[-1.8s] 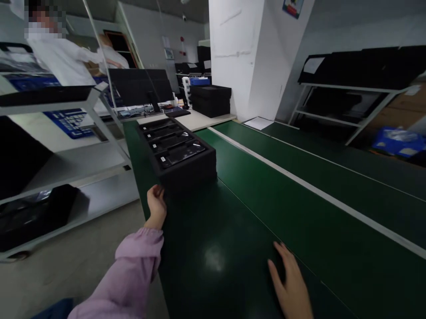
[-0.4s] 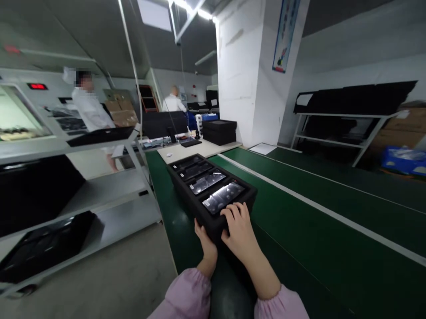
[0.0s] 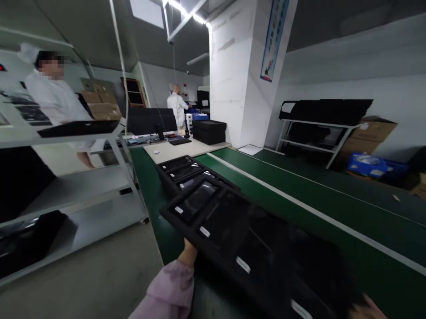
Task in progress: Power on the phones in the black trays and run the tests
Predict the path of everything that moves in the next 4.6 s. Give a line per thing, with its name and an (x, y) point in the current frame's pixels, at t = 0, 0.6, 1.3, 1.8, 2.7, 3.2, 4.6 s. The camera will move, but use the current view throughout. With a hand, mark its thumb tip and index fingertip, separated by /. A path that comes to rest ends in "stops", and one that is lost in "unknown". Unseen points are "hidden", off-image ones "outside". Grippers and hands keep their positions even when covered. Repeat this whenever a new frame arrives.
black foam tray holding four phones: (256, 248) outside outside stops
right hand: (309, 301)/(300, 285) outside outside outside outside outside outside

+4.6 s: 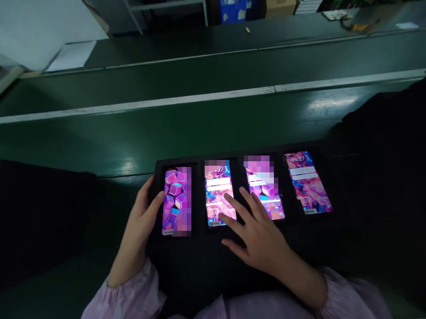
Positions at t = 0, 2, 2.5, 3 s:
right hand: (222, 231)/(217, 210) (325, 185)/(310, 182) (326, 192)/(312, 197) (285, 206)/(272, 207)

